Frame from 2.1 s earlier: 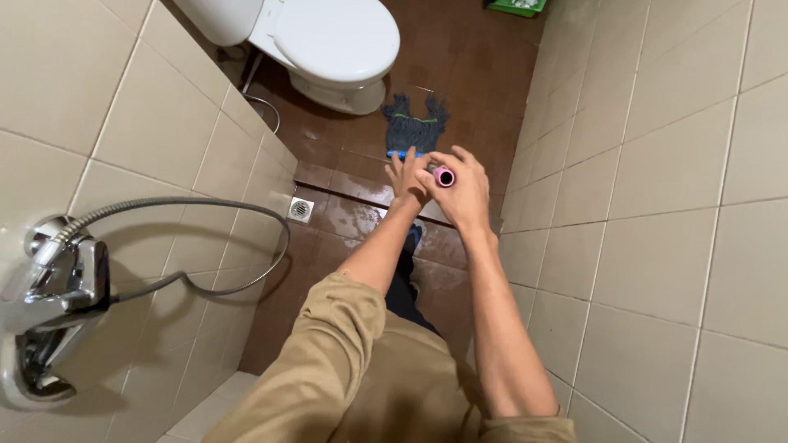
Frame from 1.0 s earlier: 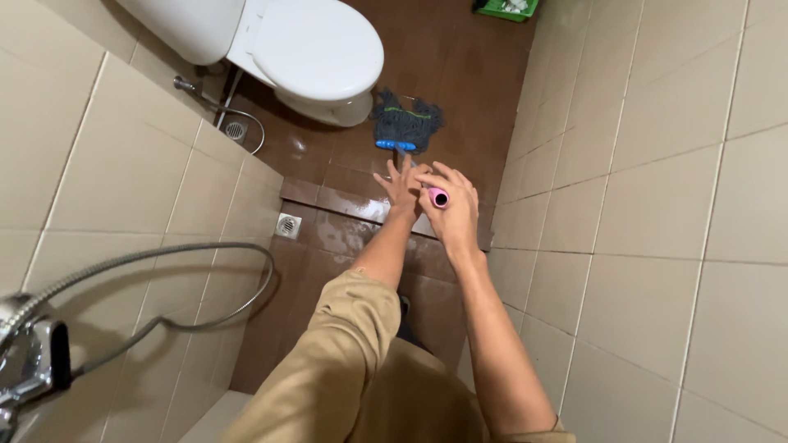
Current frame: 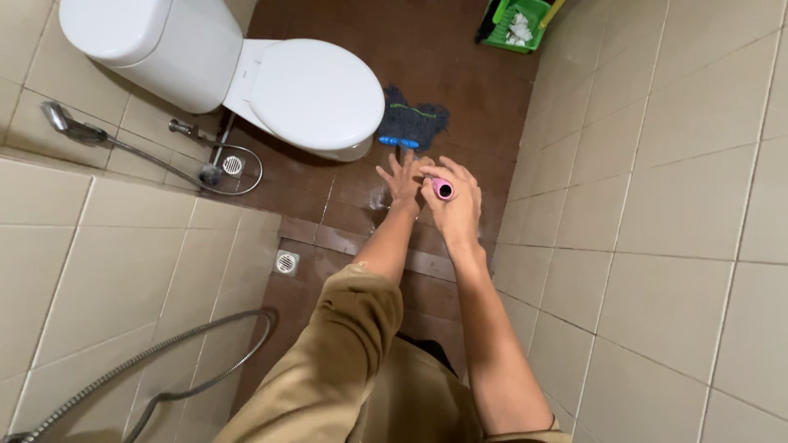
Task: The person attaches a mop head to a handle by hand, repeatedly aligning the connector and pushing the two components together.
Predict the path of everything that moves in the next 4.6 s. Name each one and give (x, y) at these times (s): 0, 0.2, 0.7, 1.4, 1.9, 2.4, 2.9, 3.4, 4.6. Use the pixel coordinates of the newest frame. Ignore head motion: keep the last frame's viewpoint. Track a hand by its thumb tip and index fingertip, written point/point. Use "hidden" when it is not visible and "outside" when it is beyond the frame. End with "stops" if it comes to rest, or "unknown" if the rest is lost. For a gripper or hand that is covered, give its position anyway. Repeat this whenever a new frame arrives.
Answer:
string mop with blue clamp and pink-tipped grey handle: (400, 141) (399, 144) (401, 158) (409, 219) (409, 264) (410, 238) (409, 199) (408, 151) (406, 166)
left hand: (430, 176)/(429, 165) (427, 177)/(426, 165) (431, 188)/(430, 177) (442, 239)/(440, 225) (447, 271)/(445, 260) (438, 266)/(439, 247) (438, 231)/(438, 216) (436, 195)/(437, 181) (440, 193)/(439, 184)
right hand: (424, 185)/(423, 170) (420, 184)/(422, 173) (411, 204)/(427, 197) (427, 284)/(442, 270) (435, 327)/(449, 315) (442, 311)/(445, 294) (440, 265)/(443, 249) (436, 214)/(439, 199) (435, 214)/(442, 206)

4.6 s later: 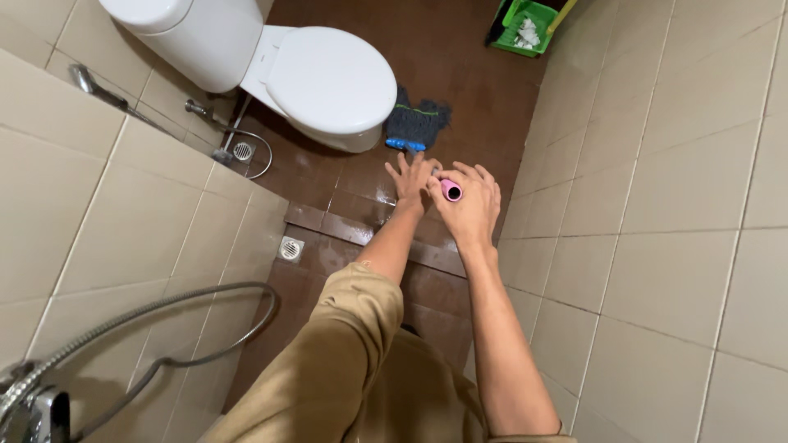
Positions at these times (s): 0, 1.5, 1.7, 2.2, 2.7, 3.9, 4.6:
string mop with blue clamp and pink-tipped grey handle: (406, 144) (406, 219) (406, 211) (409, 179) (403, 131) (414, 135) (413, 208)
left hand: (438, 176)/(437, 169) (442, 251)/(443, 233) (441, 252)/(442, 232) (446, 217)/(444, 204) (438, 180)/(438, 167) (443, 181)/(442, 169) (450, 236)/(444, 219)
right hand: (431, 183)/(438, 176) (439, 279)/(444, 267) (439, 276)/(443, 262) (441, 233)/(445, 220) (433, 179)/(438, 168) (435, 189)/(443, 181) (433, 259)/(445, 252)

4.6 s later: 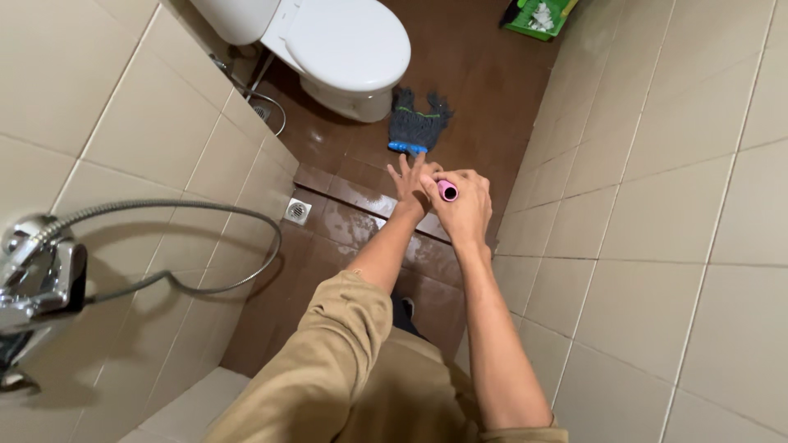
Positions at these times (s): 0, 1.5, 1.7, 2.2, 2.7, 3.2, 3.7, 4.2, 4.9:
string mop with blue clamp and pink-tipped grey handle: (409, 146) (409, 128) (411, 113) (409, 77) (406, 71) (406, 84) (409, 129) (406, 168) (409, 168)
left hand: (442, 187)/(438, 171) (436, 182)/(435, 171) (439, 164)/(435, 156) (436, 134)/(434, 128) (429, 132)/(430, 124) (430, 139)/(430, 134) (438, 176)/(437, 163) (439, 197)/(437, 188) (432, 203)/(435, 190)
right hand: (423, 182)/(435, 180) (430, 181)/(432, 167) (432, 157)/(433, 143) (429, 113)/(430, 103) (422, 108)/(423, 98) (420, 128)/(423, 122) (421, 169)/(433, 169) (423, 205)/(435, 203) (431, 214)/(433, 200)

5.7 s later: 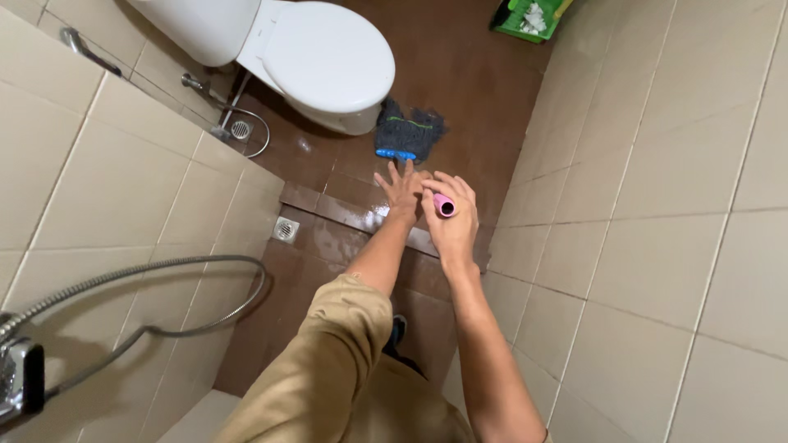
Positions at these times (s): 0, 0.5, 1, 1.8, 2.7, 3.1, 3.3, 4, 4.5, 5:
string mop with blue clamp and pink-tipped grey handle: (398, 153) (394, 113) (389, 115) (396, 153) (392, 232) (393, 219) (394, 195) (397, 120) (396, 116) (404, 132)
left hand: (428, 188)/(428, 178) (419, 158)/(420, 150) (414, 157)/(416, 150) (424, 185)/(424, 175) (439, 255)/(433, 239) (429, 242)/(425, 223) (425, 231)/(426, 215) (417, 170)/(420, 159) (415, 164)/(421, 152) (433, 178)/(434, 168)
right hand: (425, 195)/(425, 183) (412, 153)/(415, 138) (406, 148)/(411, 136) (403, 194)/(416, 193) (416, 284)/(429, 269) (419, 272)/(424, 255) (416, 254)/(422, 237) (406, 174)/(413, 158) (409, 161)/(418, 147) (424, 182)/(429, 168)

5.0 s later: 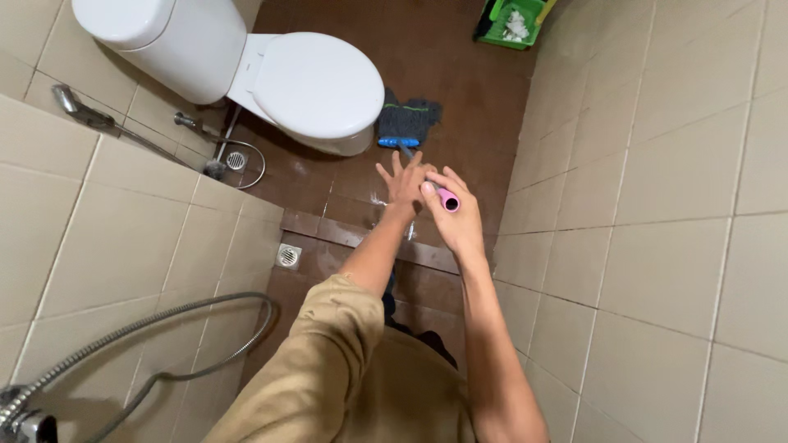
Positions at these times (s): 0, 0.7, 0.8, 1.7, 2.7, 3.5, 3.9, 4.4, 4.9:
string mop with blue clamp and pink-tipped grey handle: (399, 141) (429, 227) (433, 243) (340, 326) (195, 401) (279, 412) (390, 419) outside outside
left hand: (433, 183)/(433, 173) (469, 256)/(482, 239) (478, 269)/(491, 252) (442, 312)/(468, 300) (336, 339)/(344, 324) (386, 353)/(386, 340) (466, 376)/(466, 362) (538, 432)/(531, 410) (516, 426)/(538, 412)
right hand: (425, 189)/(428, 175) (521, 285)/(542, 250) (522, 284)/(546, 256) outside/(622, 373) (379, 395)/(407, 336) outside/(392, 421) outside outside outside

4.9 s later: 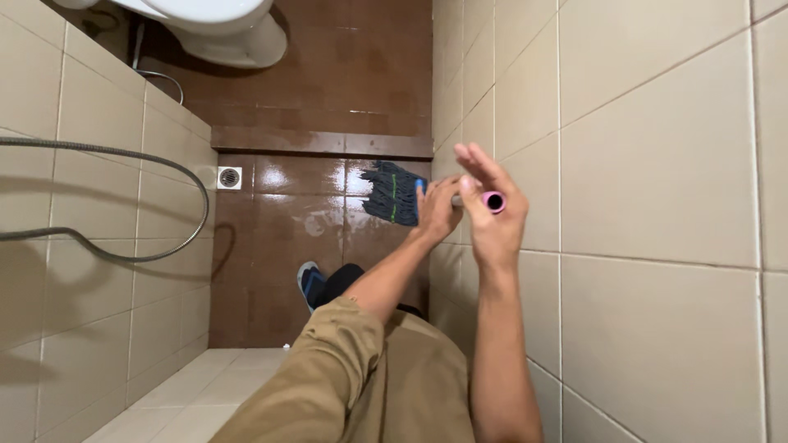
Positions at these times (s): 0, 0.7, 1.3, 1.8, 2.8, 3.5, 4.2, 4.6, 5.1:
string mop with blue clamp and pink-tipped grey handle: (419, 196) (250, 229) (167, 254) (167, 261) (417, 234) (420, 224) (279, 239) (185, 251) (169, 257)
left hand: (457, 204)/(473, 184) (340, 221)/(348, 206) (267, 231)/(274, 220) (284, 220)/(282, 203) (465, 228)/(464, 206) (459, 218)/(473, 204) (360, 217)/(370, 207) (292, 219)/(299, 208) (273, 230)/(270, 212)
right hand: (462, 178)/(473, 146) (356, 199)/(360, 161) (243, 219)/(247, 178) (246, 198)/(254, 149) (467, 206)/(479, 168) (487, 208)/(494, 174) (362, 200)/(367, 160) (270, 199)/(278, 155) (224, 208)/(228, 167)

